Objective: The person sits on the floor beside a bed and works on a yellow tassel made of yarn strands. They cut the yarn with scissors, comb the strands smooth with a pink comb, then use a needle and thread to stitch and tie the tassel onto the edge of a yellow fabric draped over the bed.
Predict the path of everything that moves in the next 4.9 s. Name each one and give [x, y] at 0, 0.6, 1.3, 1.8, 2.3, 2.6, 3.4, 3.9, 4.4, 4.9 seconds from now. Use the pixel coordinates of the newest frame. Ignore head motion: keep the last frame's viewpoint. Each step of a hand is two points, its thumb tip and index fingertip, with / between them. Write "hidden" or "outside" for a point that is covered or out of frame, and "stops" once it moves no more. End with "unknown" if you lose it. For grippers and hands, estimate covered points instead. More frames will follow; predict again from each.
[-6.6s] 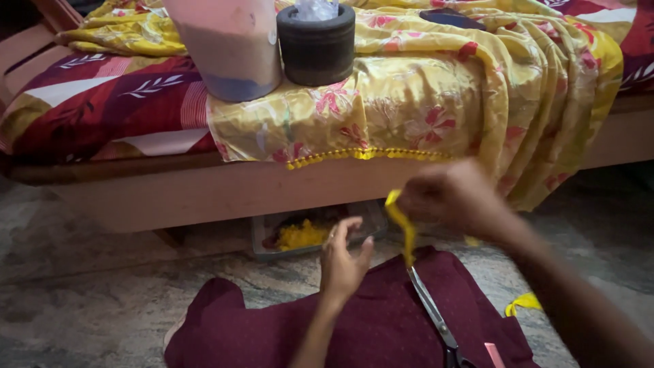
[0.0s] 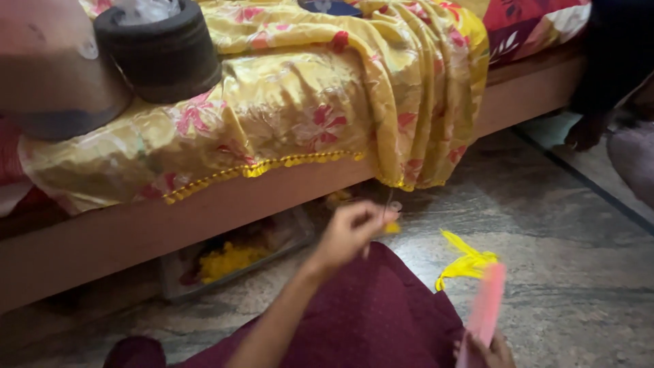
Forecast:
yellow yarn bundle threaded on a needle: [391, 225] [365, 318] [362, 316] [354, 322] [354, 324] [352, 329] [354, 330] [354, 326] stops
pink comb: [484, 312] [392, 277] [347, 299] [363, 291] [332, 315] [383, 259] [390, 259] [377, 278] [391, 260] [393, 253]
left hand: [383, 221]/[388, 223] [323, 353]/[329, 351] [318, 348]/[324, 345] [295, 355]/[299, 353] [292, 360]/[296, 357] [293, 362]/[295, 358] [289, 367]/[290, 366] [297, 367]/[296, 357] [300, 367]/[300, 356] outside/[293, 357]
right hand: [474, 329]/[478, 318] [415, 314]/[413, 298] [399, 315]/[385, 296] [412, 311]/[391, 289] [388, 329]/[363, 310] [409, 309]/[397, 280] [417, 297]/[409, 273] [413, 312]/[396, 284] [410, 297]/[407, 272] [412, 296]/[410, 268]

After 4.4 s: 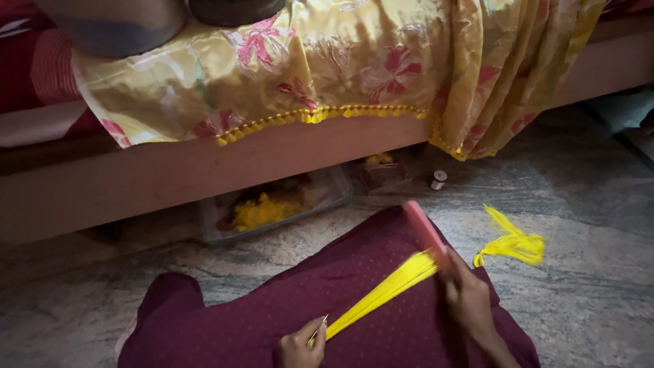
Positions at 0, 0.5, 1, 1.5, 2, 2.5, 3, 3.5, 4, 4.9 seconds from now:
pink comb: [428, 235] [432, 228] [376, 279] [430, 257] [471, 248] [403, 250] [414, 248] [425, 230] [401, 239] [406, 245]
right hand: [444, 274]/[444, 249] [446, 274]/[449, 246] [436, 307]/[415, 285] [452, 307]/[448, 276] [471, 288]/[480, 268] [434, 296]/[427, 279] [448, 289]/[440, 265] [447, 280]/[448, 254] [435, 276]/[432, 255] [439, 284]/[433, 263]

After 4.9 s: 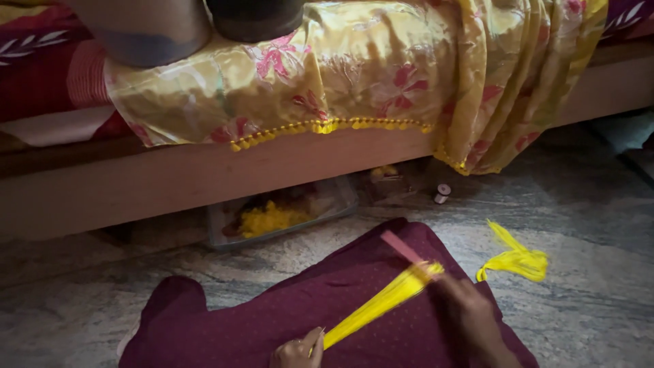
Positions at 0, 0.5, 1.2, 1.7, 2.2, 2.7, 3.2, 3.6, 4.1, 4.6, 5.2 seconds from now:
pink comb: [411, 257] [440, 264] [419, 295] [462, 261] [456, 273] [476, 270] [405, 300] [472, 273] [451, 293] [472, 283] [468, 278]
right hand: [442, 296]/[437, 275] [476, 316]/[464, 285] [473, 329]/[455, 305] [481, 309]/[488, 290] [488, 326]/[486, 298] [500, 328]/[500, 298] [461, 336]/[447, 313] [480, 314]/[483, 300] [484, 338]/[477, 314] [502, 342]/[500, 313] [497, 333]/[493, 307]

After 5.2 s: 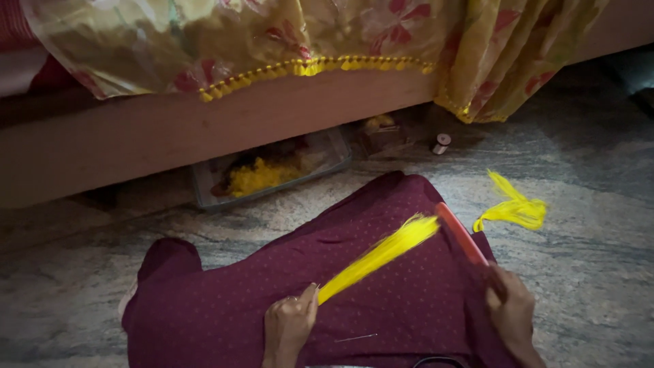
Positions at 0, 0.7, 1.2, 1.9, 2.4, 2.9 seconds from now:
yellow yarn bundle threaded on a needle: [378, 257] [379, 256] [370, 266] [402, 262] [376, 266] [327, 230]
pink comb: [463, 237] [472, 215] [474, 234] outside stops
left hand: [314, 295]/[313, 286] [313, 296]/[312, 288] [299, 283]/[300, 280] [366, 196]/[377, 195] [338, 213]/[342, 207] [340, 225]/[338, 187]
right hand: [489, 291]/[488, 265] [484, 261]/[485, 244] [490, 263]/[484, 253] [380, 175]/[370, 170] [349, 152]/[342, 157] [312, 97]/[305, 106]

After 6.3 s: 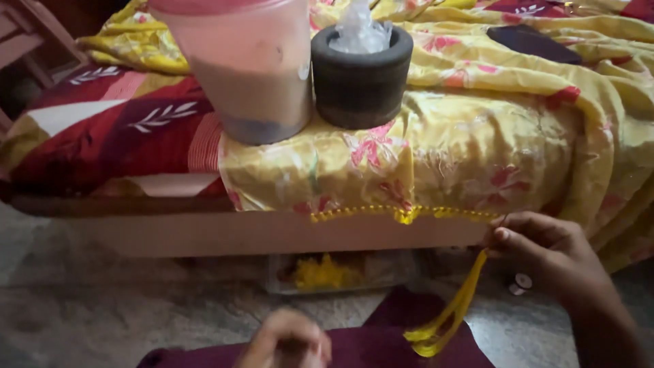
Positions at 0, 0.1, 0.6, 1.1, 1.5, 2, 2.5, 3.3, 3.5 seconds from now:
yellow yarn bundle threaded on a needle: [457, 307] [453, 300] [425, 302] [333, 316] [335, 302] [336, 279] [340, 282] [335, 280] [333, 280]
right hand: [505, 234]/[496, 229] [500, 234]/[492, 227] [414, 246]/[408, 232] [343, 265]/[339, 252] [338, 247]/[336, 241] [335, 235]/[334, 231] [332, 237]/[332, 233] stops

